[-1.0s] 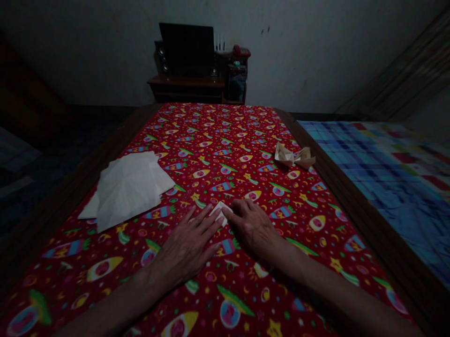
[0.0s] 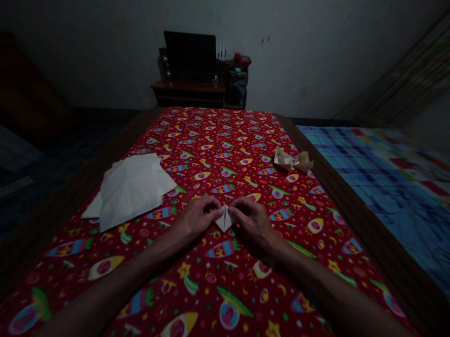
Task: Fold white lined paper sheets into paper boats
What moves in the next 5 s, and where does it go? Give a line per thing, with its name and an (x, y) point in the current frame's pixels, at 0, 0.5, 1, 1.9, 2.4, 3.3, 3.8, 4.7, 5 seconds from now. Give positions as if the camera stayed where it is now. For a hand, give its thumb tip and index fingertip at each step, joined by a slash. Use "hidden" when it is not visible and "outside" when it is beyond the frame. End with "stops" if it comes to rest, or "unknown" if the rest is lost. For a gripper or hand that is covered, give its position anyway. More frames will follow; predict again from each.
white paper boat: (224, 220) (227, 219) (225, 220) (223, 211) stops
left hand: (223, 209)/(222, 212) (227, 211)/(226, 213) (224, 211)/(225, 213) (204, 208)/(205, 207) (206, 211)/(210, 212) (217, 213)/(213, 220) (220, 219)/(221, 209) (217, 217)/(208, 222) (213, 207)/(209, 204)
right hand: (231, 209)/(230, 211) (229, 212)/(232, 213) (230, 212)/(233, 216) (245, 210)/(238, 206) (233, 217)/(234, 213) (231, 215)/(233, 220) (230, 218)/(231, 220) (231, 219)/(240, 226) (236, 215)/(247, 221)

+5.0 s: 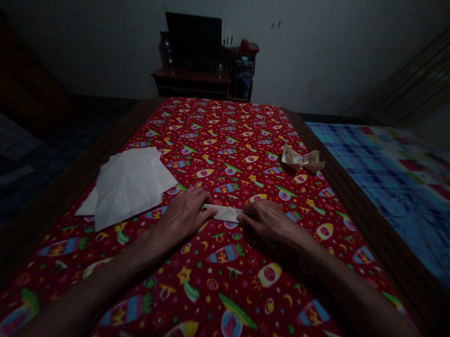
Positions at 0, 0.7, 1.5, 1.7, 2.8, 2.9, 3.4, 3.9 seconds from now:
white paper boat: (224, 213) (228, 214) (225, 213) (223, 215) (233, 211) (233, 211) (231, 211) (226, 212)
left hand: (216, 208)/(212, 205) (223, 240)/(229, 215) (211, 209)/(218, 200) (209, 211)/(217, 204) (226, 217)/(227, 214) (226, 216)/(226, 213) (225, 222)/(227, 223) (222, 223)/(225, 231)
right hand: (240, 218)/(251, 224) (236, 248)/(233, 216) (242, 213)/(237, 211) (242, 222)/(232, 217) (237, 211)/(235, 220) (238, 211)/(236, 222) (240, 222)/(239, 234) (232, 224)/(227, 229)

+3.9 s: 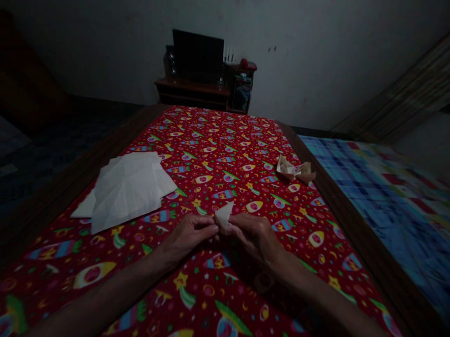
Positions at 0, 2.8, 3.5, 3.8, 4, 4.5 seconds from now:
white paper boat: (224, 217) hidden hidden (297, 168) stops
left hand: (221, 227)/(223, 236) (220, 227)/(228, 225) (220, 227)/(228, 226) (222, 226)/(230, 227) (221, 227)/(230, 226) (164, 203)/(173, 192)

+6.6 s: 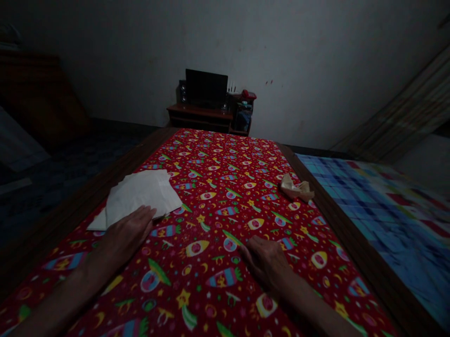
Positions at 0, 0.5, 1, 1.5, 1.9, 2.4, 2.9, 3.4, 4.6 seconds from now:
white lined paper sheet: (135, 198) (209, 225) (224, 232) (222, 229) stops
left hand: (150, 225)/(155, 212) (212, 258)/(219, 254) (199, 257)/(209, 248) (205, 227)/(196, 239) (206, 223)/(199, 228) (201, 218)/(194, 217) (231, 256)/(237, 231) (230, 258)/(235, 234) (203, 239)/(212, 232)
right hand: (243, 249)/(250, 258) (242, 253)/(237, 233) (254, 255)/(241, 252) (241, 229)/(244, 239) (240, 224)/(243, 229) (240, 223)/(243, 227) (240, 223)/(243, 227) (246, 222)/(246, 224) (220, 256)/(215, 241)

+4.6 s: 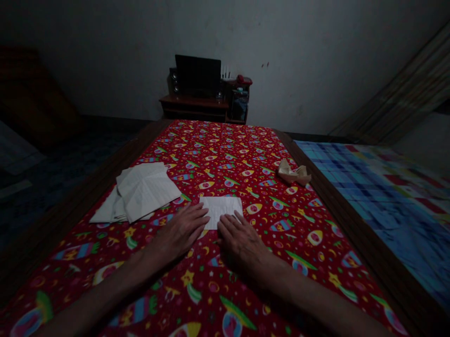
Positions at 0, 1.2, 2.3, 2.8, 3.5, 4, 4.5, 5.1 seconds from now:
left hand: (204, 225)/(212, 218) (207, 214)/(214, 204) (211, 230)/(218, 228) (211, 230)/(219, 226) (211, 213)/(207, 218) (214, 215)/(219, 205) (228, 240)/(239, 224) (228, 241)/(238, 226)
right hand: (221, 239)/(216, 226) (219, 229)/(212, 213) (238, 227)/(231, 225) (240, 231)/(233, 231) (239, 218)/(241, 224) (239, 216)/(242, 224) (239, 217)/(242, 225) (240, 216)/(241, 218)

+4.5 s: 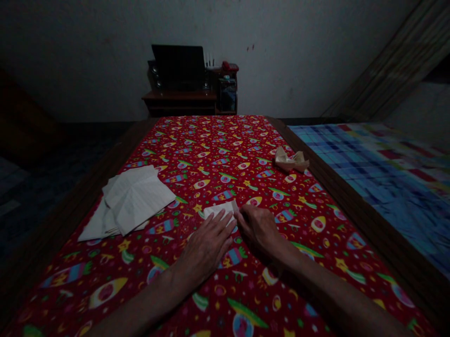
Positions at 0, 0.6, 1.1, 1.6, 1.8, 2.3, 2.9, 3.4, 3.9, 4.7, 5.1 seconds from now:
white lined paper sheet: (221, 212) (221, 214) (222, 213) (222, 217) (222, 217) (224, 214) (231, 206) (232, 209) (233, 209) stops
left hand: (230, 240)/(239, 221) (230, 240)/(238, 224) (222, 247)/(231, 227) (201, 250)/(212, 234) (204, 244)/(211, 235) (219, 227)/(218, 200) (215, 223)/(222, 204) (224, 237)/(229, 233) (223, 221)/(218, 227) (223, 220)/(218, 225) (227, 229)/(234, 223)
right hand: (239, 213)/(243, 221) (240, 212)/(241, 215) (240, 255)/(232, 227) (246, 246)/(236, 226) (250, 232)/(242, 227) (236, 220)/(244, 218) (242, 218)/(238, 220) (244, 232)/(242, 235) (242, 224)/(244, 230) (242, 230)/(237, 230) (242, 230)/(236, 228)

